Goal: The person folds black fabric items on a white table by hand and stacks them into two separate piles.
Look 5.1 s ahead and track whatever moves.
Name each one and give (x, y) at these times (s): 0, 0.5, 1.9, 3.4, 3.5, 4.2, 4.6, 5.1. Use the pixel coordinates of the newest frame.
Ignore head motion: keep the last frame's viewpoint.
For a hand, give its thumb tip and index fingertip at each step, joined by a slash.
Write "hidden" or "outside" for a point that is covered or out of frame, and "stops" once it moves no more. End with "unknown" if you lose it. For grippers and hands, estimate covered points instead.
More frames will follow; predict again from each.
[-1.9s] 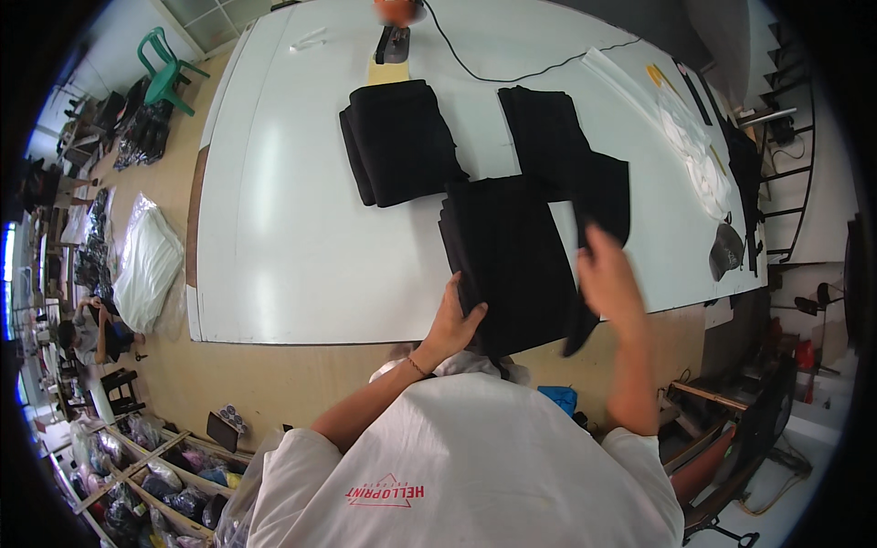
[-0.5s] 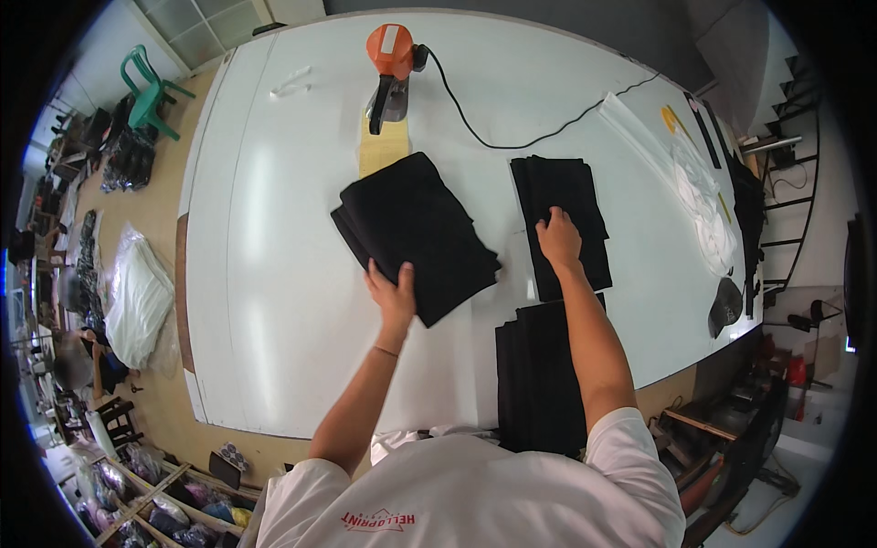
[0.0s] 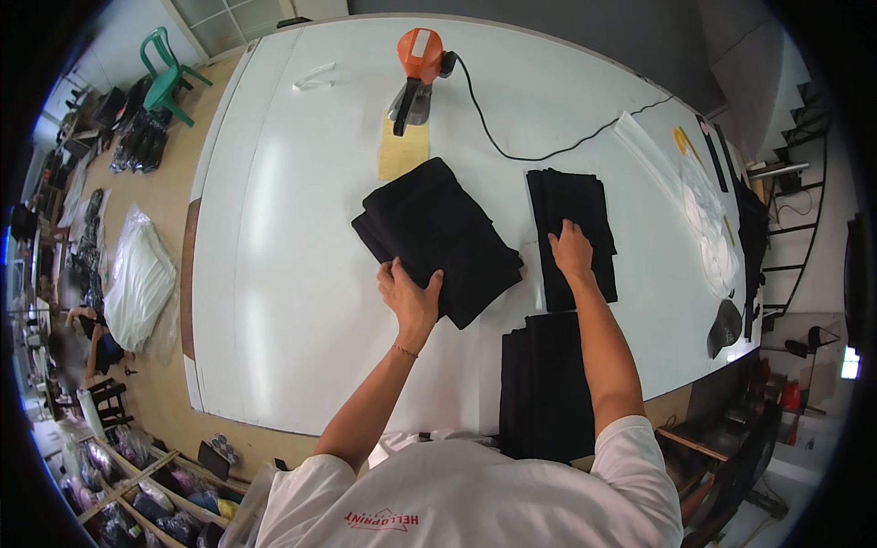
thick folded black fabric stack: (438, 241) (439, 243) (435, 249) (441, 303) (442, 303) (437, 287) (432, 266) (426, 263)
small black fabric pieces: (570, 219) (575, 236) (577, 231) (432, 239) (434, 239) (470, 187) (428, 261) (432, 250)
left hand: (437, 272)/(395, 262) (423, 255)/(419, 256) (400, 249)/(392, 250) (384, 262)/(374, 247) (385, 260)/(375, 248) (431, 119)/(429, 112) (367, 250)/(379, 251) (412, 262)/(399, 262)
right hand: (551, 235)/(566, 222) (590, 222)/(598, 210) (606, 185)/(604, 180) (399, 286)/(402, 255) (400, 287)/(403, 255) (527, 272)/(528, 251) (418, 322)/(428, 287) (444, 277)/(454, 236)

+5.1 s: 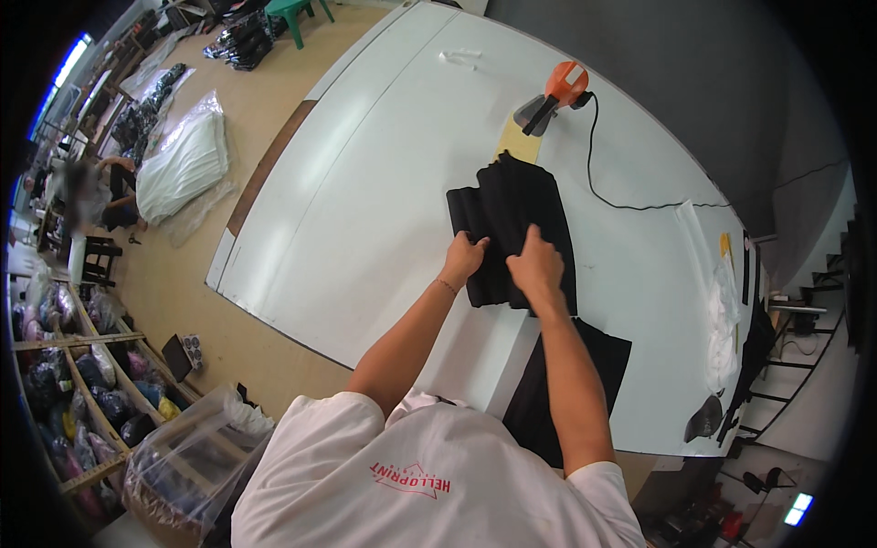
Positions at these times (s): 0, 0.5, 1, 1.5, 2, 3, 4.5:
thick folded black fabric stack: (504, 240) (494, 240) (506, 230) (505, 232) (488, 240) (417, 274) (406, 261)
stack of black fabric panels: (575, 388) (575, 388) (575, 388) (565, 392) (561, 384) (605, 352) (607, 355)
small black fabric pieces: (525, 226) (579, 209) (509, 220) hidden hidden hidden hidden
left hand: (484, 239)/(469, 236) (482, 236)/(479, 226) (459, 232)/(439, 226) (485, 231)/(447, 207) (459, 247)/(444, 245) (408, 291)/(391, 260) (495, 155)/(492, 162)
right hand: (514, 258)/(534, 229) (608, 230)/(617, 202) (477, 280)/(501, 236) (608, 388)/(619, 387) (586, 390)/(588, 383) (565, 357)/(603, 336) (565, 348)/(600, 330)

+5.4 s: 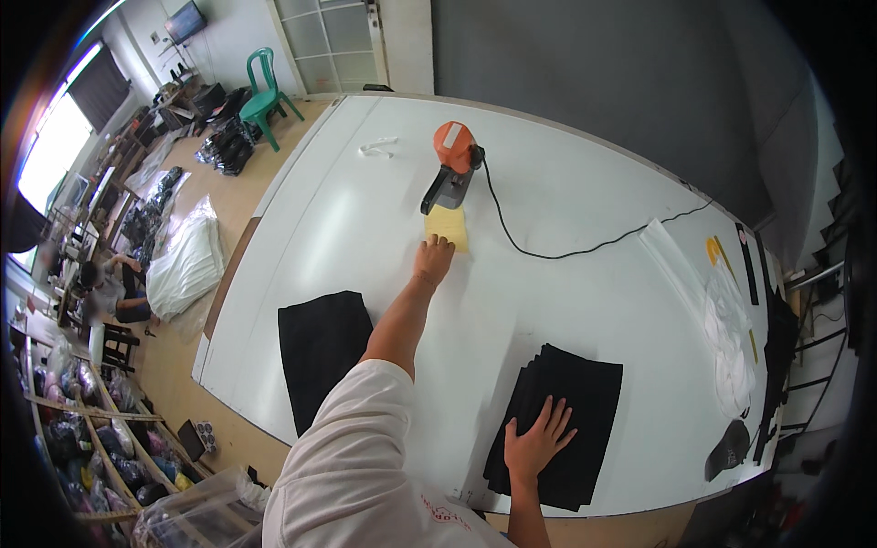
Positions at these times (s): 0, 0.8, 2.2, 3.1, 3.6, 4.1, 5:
thick folded black fabric stack: (322, 349) (322, 349) (389, 354) stops
stack of black fabric panels: (558, 425) (558, 425) (558, 425) (558, 417) (552, 398) (360, 320) (382, 346)
yellow paper slip: (445, 227) (488, 395) (375, 395) (365, 412) stops
left hand: (445, 253)/(447, 247) (471, 419)/(474, 407) (404, 379)/(397, 347) (543, 408)/(507, 397) (526, 414)/(502, 395) (360, 370)/(359, 366) (332, 316)/(313, 306)
right hand: (517, 423)/(553, 399) (511, 412)/(496, 408) (476, 420)/(479, 417) (598, 415)/(580, 419) (601, 376)/(596, 371) (385, 260)/(405, 250) (418, 327)/(473, 289)

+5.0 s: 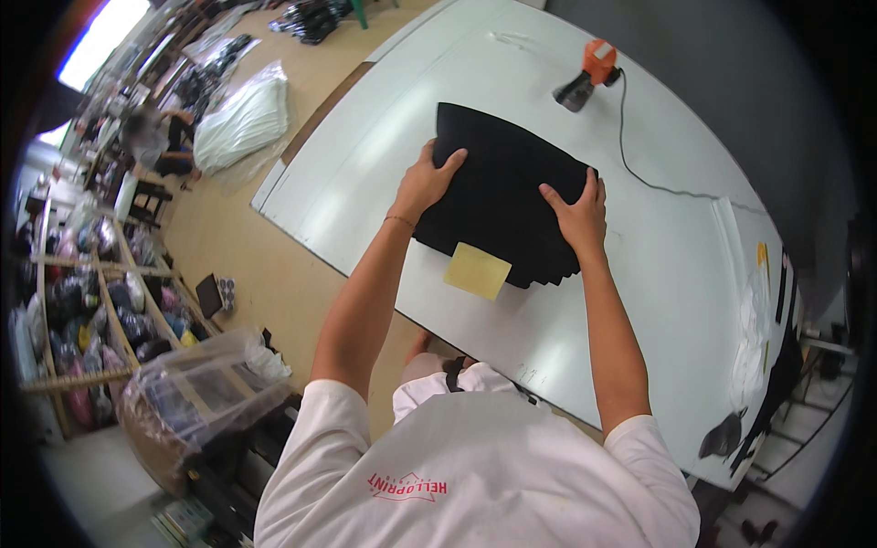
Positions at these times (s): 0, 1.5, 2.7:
thick folded black fabric stack: (496, 249) (571, 275) (716, 391)
stack of black fabric panels: (504, 192) (593, 260) (718, 387)
yellow paper slip: (477, 271) (538, 318) (676, 401)
left hand: (463, 150)/(429, 144) (556, 222)/(536, 218) (544, 291)/(539, 287)
right hand: (544, 184)/(591, 172) (628, 313)/(613, 309) (713, 418)/(734, 423)

